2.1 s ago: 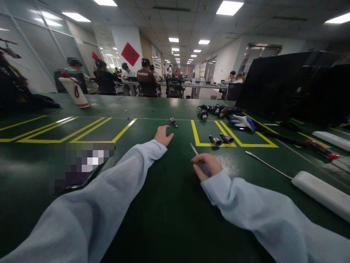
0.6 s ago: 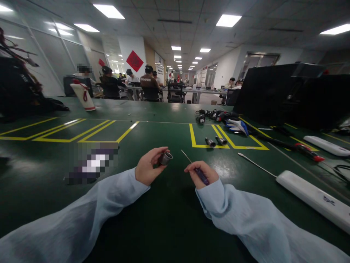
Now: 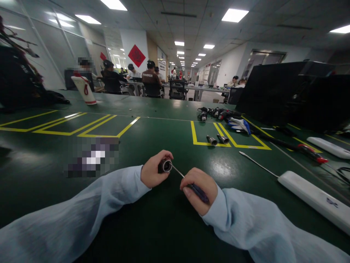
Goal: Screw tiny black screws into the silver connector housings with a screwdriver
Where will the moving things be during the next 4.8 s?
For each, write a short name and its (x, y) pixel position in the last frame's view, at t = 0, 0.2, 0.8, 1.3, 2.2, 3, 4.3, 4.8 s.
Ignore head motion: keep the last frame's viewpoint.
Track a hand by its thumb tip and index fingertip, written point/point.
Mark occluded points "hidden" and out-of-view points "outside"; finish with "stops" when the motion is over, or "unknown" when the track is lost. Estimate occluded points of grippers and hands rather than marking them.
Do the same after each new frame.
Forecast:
purple-handled screwdriver: (191, 186) (192, 186) (189, 188) (187, 176) (186, 183) (183, 178) (186, 179) (183, 176)
silver connector housing: (166, 166) (164, 166) (168, 171) (167, 172) (169, 177) (165, 170) (167, 174) (166, 171)
left hand: (170, 170)/(172, 161) (176, 170)/(168, 169) (176, 174)/(171, 174) (176, 175)/(171, 176) (176, 179)/(172, 178) (176, 171)/(169, 173) (177, 175)/(171, 176) (176, 172)/(170, 174)
right hand: (186, 191)/(182, 193) (186, 186)/(184, 194) (182, 186)/(180, 194) (188, 169)/(187, 183) (186, 178)/(187, 194) (186, 174)/(182, 186) (186, 175)/(183, 188) (188, 173)/(184, 182)

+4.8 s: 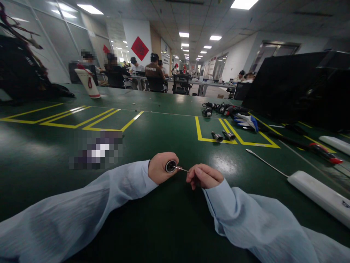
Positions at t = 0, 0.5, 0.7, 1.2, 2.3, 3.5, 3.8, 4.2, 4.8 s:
purple-handled screwdriver: (189, 172) (191, 171) (192, 175) (189, 173) (199, 155) (200, 148) (214, 136) (219, 136) (222, 135)
silver connector housing: (171, 167) (171, 168) (172, 169) (171, 167) (169, 159) (193, 145) (208, 137) (209, 138) (206, 139)
left hand: (181, 167)/(175, 170) (182, 170)/(176, 171) (182, 172)/(177, 172) (182, 170)/(175, 170) (179, 160)/(176, 165) (186, 153)/(186, 145) (188, 155)/(188, 150) (188, 158)/(189, 153) unknown
right hand: (194, 169)/(189, 178) (198, 166)/(193, 175) (194, 173)/(189, 184) (194, 167)/(190, 177) (202, 155)/(202, 159) (196, 149)/(195, 141) (210, 139)/(209, 133) (219, 138)/(217, 135) (217, 140)/(217, 135)

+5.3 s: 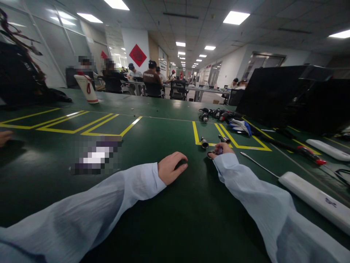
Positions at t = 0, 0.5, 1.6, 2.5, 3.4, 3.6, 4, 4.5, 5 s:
purple-handled screwdriver: (219, 149) (199, 180) (196, 177) (202, 173) (194, 177) (193, 179) (193, 180) (195, 177) (204, 183)
silver connector housing: (213, 152) (191, 181) (179, 176) (178, 172) (179, 172) (179, 175) (179, 175) (178, 175) (176, 172)
left hand: (187, 165)/(188, 162) (188, 206)/(196, 189) (176, 189)/(183, 187) (173, 188)/(181, 188) (176, 182)/(180, 167) (175, 181)/(183, 172) (174, 182)/(182, 179) (173, 182)/(181, 182) (169, 179)/(180, 179)
right hand: (210, 152)/(215, 148) (183, 193)/(190, 179) (188, 176)/(185, 172) (195, 170)/(191, 171) (186, 178)/(183, 175) (185, 180)/(182, 176) (185, 181)/(183, 176) (187, 179)/(184, 174) (197, 174)/(196, 188)

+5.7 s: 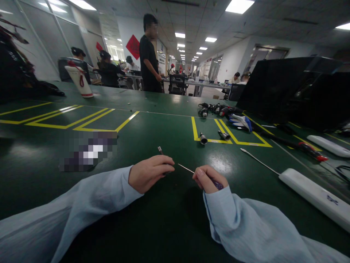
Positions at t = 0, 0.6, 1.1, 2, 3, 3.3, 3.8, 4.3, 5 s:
purple-handled screwdriver: (202, 177) (195, 184) (197, 183) (187, 171) (189, 176) (189, 180) (191, 185) stops
left hand: (162, 173)/(175, 172) (166, 174)/(172, 164) (168, 174)/(173, 164) (164, 170)/(169, 158) (165, 171)/(169, 157) (165, 170)/(167, 157) (164, 173)/(172, 167) stops
right hand: (196, 168)/(193, 180) (184, 180)/(182, 187) (186, 180)/(184, 188) (188, 169)/(184, 169) (182, 176)/(178, 177) (181, 179)/(176, 181) (182, 183)/(178, 188) stops

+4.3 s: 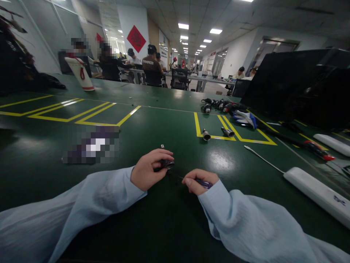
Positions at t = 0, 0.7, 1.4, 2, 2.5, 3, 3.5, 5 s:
purple-handled screwdriver: (195, 181) (196, 182) (198, 182) (195, 182) (195, 183) (193, 182) (194, 174) (183, 189)
silver connector housing: (168, 163) (168, 165) (169, 165) (169, 165) (169, 165) (168, 162) (165, 155) (168, 160)
left hand: (168, 169)/(175, 162) (168, 172)/(176, 162) (170, 174)/(177, 163) (168, 172)/(177, 162) (168, 174)/(177, 162) (169, 169)/(175, 159) (167, 160)/(168, 148) (165, 162)/(172, 155)
right hand: (186, 180)/(182, 184) (187, 180)/(183, 185) (191, 179)/(188, 183) (186, 181)/(183, 186) (188, 181)/(185, 186) (187, 181)/(184, 186) (188, 174)/(185, 178) (178, 188)/(173, 190)

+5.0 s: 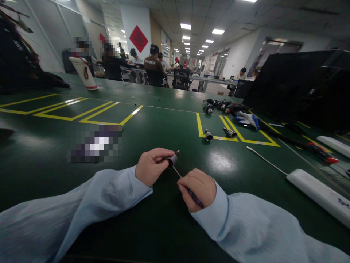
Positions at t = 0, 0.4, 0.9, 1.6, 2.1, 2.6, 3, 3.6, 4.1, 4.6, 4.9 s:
purple-handled screwdriver: (188, 188) (209, 183) (208, 180) (207, 181) (206, 179) (210, 172) (212, 185) (205, 193) (202, 197) (197, 196) (195, 197)
silver connector housing: (172, 159) (171, 158) (175, 171) (177, 174) (176, 171) (174, 160) (178, 164) (178, 166) (177, 169) stops
tiny black screw: hidden (181, 183) (181, 183) hidden hidden (181, 171) (180, 169) hidden hidden hidden hidden
left hand: (169, 161)/(176, 155) (169, 160)/(174, 154) (175, 172)/(177, 163) (178, 176)/(181, 167) (176, 173)/(179, 164) (171, 164)/(176, 152) (179, 168)/(181, 157) (180, 168)/(182, 159) (179, 170)/(184, 161) (181, 172)/(185, 161) (179, 170)/(184, 163)
right hand: (183, 188)/(177, 189) (201, 173)/(202, 192) (201, 169)/(205, 188) (198, 171)/(201, 189) (199, 168)/(202, 186) (213, 160)/(213, 174) (208, 176)/(203, 192) (198, 189)/(196, 199) (195, 194)/(193, 203) (189, 193)/(189, 199) (187, 196)/(188, 203)

